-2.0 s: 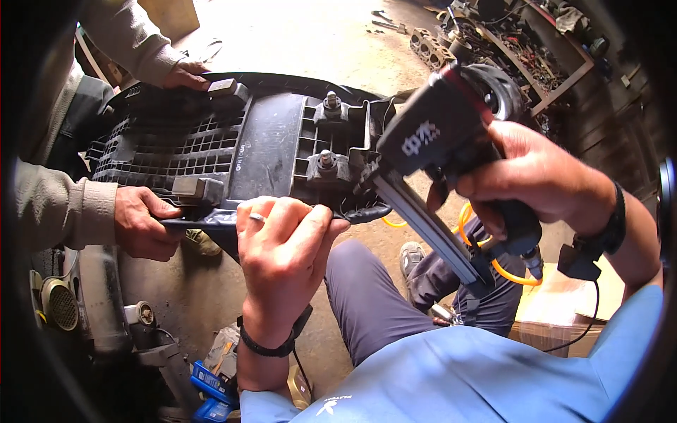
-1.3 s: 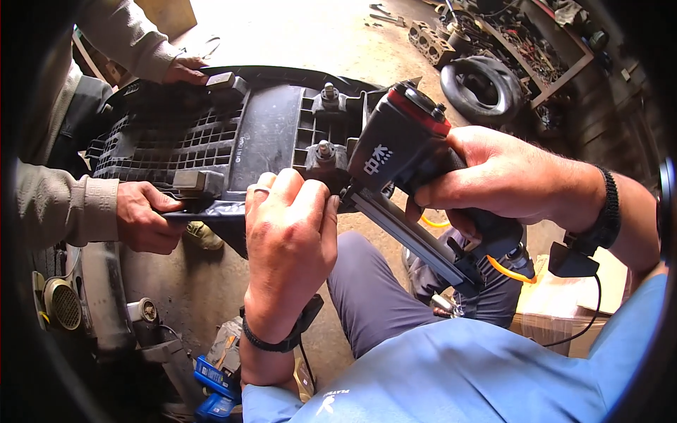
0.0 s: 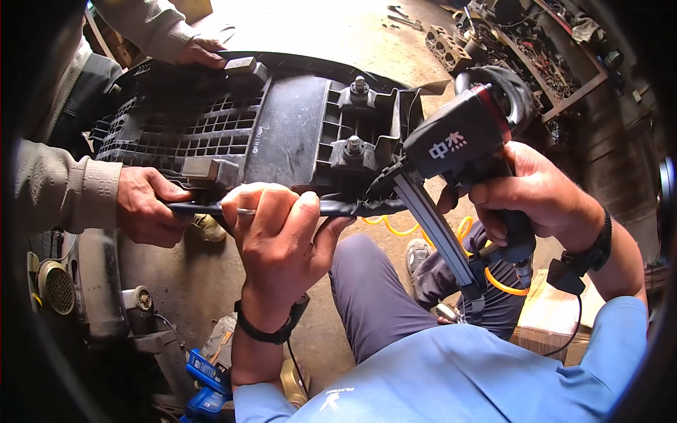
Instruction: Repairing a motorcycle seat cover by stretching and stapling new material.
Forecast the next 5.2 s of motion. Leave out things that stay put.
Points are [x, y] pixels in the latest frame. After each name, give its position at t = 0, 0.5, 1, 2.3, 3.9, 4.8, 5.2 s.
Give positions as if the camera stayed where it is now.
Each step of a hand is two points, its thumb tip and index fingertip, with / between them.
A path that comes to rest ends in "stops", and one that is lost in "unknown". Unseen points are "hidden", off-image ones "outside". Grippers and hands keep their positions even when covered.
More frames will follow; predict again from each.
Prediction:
pneumatic staple gun with orange hose: [465, 161] [443, 178] [430, 184] [420, 158] [427, 164] [483, 152] [441, 157]
left hand: [340, 222]/[316, 202] [343, 219]/[323, 216] [347, 208]/[334, 213] [315, 221]/[309, 205] [321, 217]/[311, 203] [351, 229]/[352, 203] [355, 224]/[361, 207]
right hand: [480, 196]/[447, 173] [453, 214]/[427, 200] [445, 223]/[432, 216] [427, 183]/[417, 183] [426, 199]/[425, 200] [495, 182]/[477, 177] [441, 187]/[449, 196]

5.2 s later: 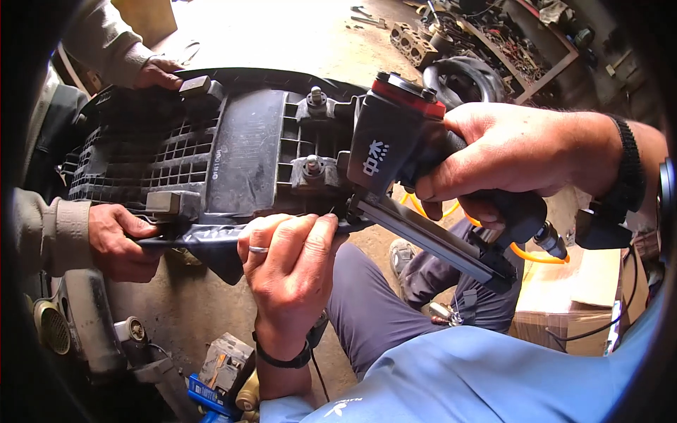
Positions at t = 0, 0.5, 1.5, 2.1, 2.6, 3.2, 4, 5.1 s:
black motorcycle seat: [216, 152] [222, 152] [218, 155] [209, 160] [190, 175] [175, 125] [79, 123] [124, 172]
pneumatic staple gun with orange hose: [410, 161] [436, 143] [480, 122] [488, 163] [485, 167] [476, 191] [398, 210] [334, 202]
left hand: [329, 238]/[332, 221] [341, 236]/[335, 214] [344, 243]/[323, 211] [144, 265]/[166, 244] [100, 236]/[103, 219] [80, 221]/[91, 196] unknown
right hand: [413, 194]/[424, 202] [455, 184]/[450, 184] [499, 151]/[474, 142] [493, 186]/[474, 170] [491, 185]/[473, 170] [485, 216]/[459, 185] [417, 249]/[392, 230] [350, 235]/[335, 218]

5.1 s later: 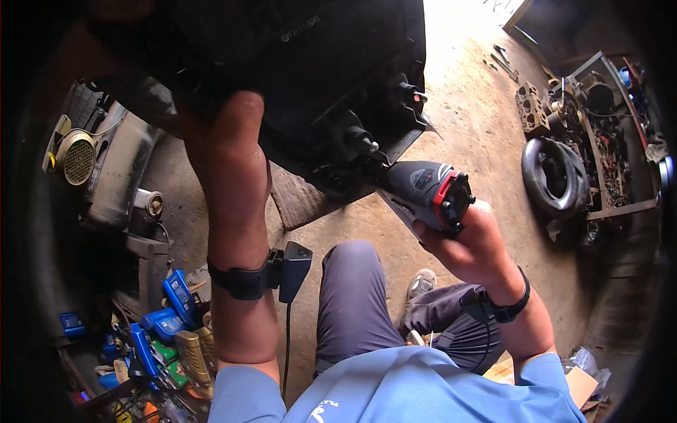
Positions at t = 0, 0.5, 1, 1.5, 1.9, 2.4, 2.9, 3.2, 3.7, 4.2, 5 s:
black motorcycle seat: [270, 58] [265, 65] [258, 64] [256, 55] [254, 56] [268, 65] [263, 68] [266, 72] [267, 70] [267, 68] [263, 57]
pneumatic staple gun with orange hose: [425, 197] [426, 202] [429, 202] [429, 204] [433, 224] [425, 218] [441, 224] [441, 222] [431, 220] [440, 232] [443, 238]
left hand: [233, 92]/[213, 60] [286, 109]/[284, 82] [270, 112]/[259, 90] [276, 115]/[268, 90] [286, 110]/[263, 80] [293, 124]/[270, 93] [297, 130]/[286, 108] [259, 103]/[239, 96] [278, 126]/[249, 91] [255, 110]/[243, 103] [275, 157]/[252, 95]
right hand: [421, 231]/[418, 210] [419, 231]/[417, 207] [416, 228]/[403, 203] [410, 226]/[405, 204] [411, 246]/[405, 217] [397, 245]/[393, 226] [415, 249]/[410, 213] [410, 253]/[407, 216] [403, 246]/[400, 225] [416, 262]/[412, 233] [423, 264]/[419, 231]

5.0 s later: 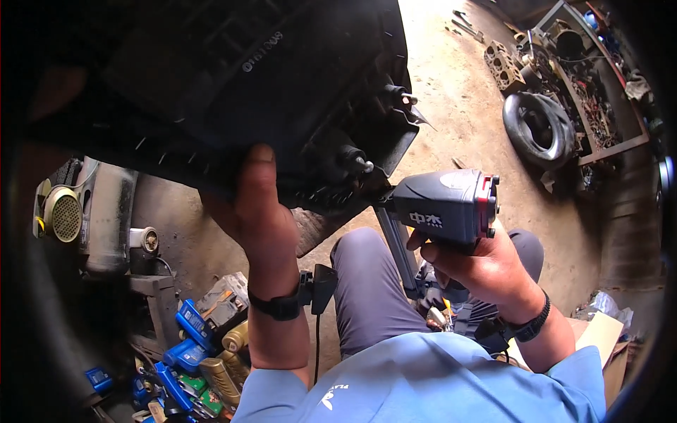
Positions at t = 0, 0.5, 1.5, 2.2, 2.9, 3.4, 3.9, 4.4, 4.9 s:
black motorcycle seat: [217, 79] [215, 75] [222, 58] [209, 53] [226, 46] [198, 46] [559, 28] [618, 51] [447, 133]
pneumatic staple gun with orange hose: [439, 217] [416, 214] [430, 238] [429, 200] [507, 203] [478, 218] [471, 239] stops
left hand: [252, 181]/[216, 120] [228, 145]/[215, 116] [254, 141]/[220, 106] [227, 152]/[216, 119] [308, 196]/[261, 161] [300, 211]/[269, 184] [626, 233]/[527, 101] unknown
right hand: [424, 250]/[414, 218] [399, 247]/[387, 223] [408, 269]/[402, 233] [400, 241]/[391, 212] [509, 217]/[504, 208] [456, 235]/[451, 229] [511, 173]/[515, 84] [625, 72]/[571, 2] [532, 197]/[486, 184]

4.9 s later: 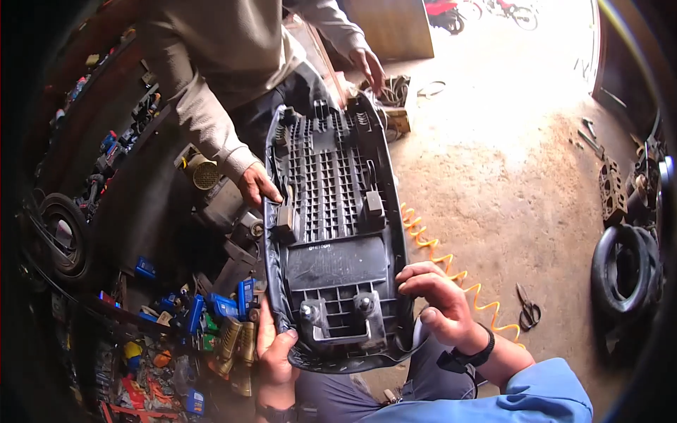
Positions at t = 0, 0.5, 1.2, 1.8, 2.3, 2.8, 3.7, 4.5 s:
black motorcycle seat: [333, 238] [331, 221] [316, 226] [309, 233] stops
left hand: [292, 334]/[276, 287] [278, 306]/[270, 265] [282, 305]/[279, 297] [326, 323]/[324, 317] [328, 319]/[325, 316] [339, 324]/[333, 292] [337, 306]/[319, 283] [330, 335]/[324, 302]
right hand: [424, 317]/[402, 291] [363, 287]/[368, 231] [375, 321]/[366, 290] [355, 311]/[331, 306] [366, 315]/[355, 302] [348, 312]/[339, 305] [341, 299]/[334, 290] [356, 327]/[348, 312]

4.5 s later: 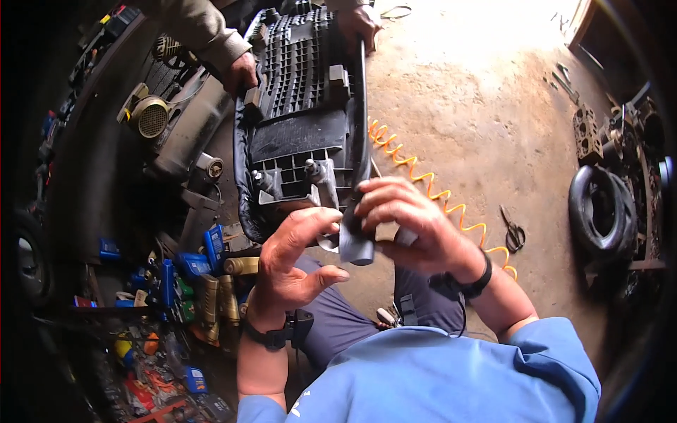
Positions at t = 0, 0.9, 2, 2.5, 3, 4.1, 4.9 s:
black motorcycle seat: [301, 127] [308, 110] [316, 97] outside [283, 83] [315, 37] [320, 48]
left hand: [350, 265]/[334, 221] [315, 218]/[286, 187] [256, 255]/[243, 199] outside/[215, 0] [245, 21]/[263, 34] [140, 158]/[166, 156] [273, 306]/[297, 305]
right hand: [375, 249]/[368, 229] [352, 218]/[360, 239] [366, 108]/[359, 100] [248, 18]/outside [178, 107]/[253, 30] [453, 38]/[408, 47] [373, 34]/[352, 55]

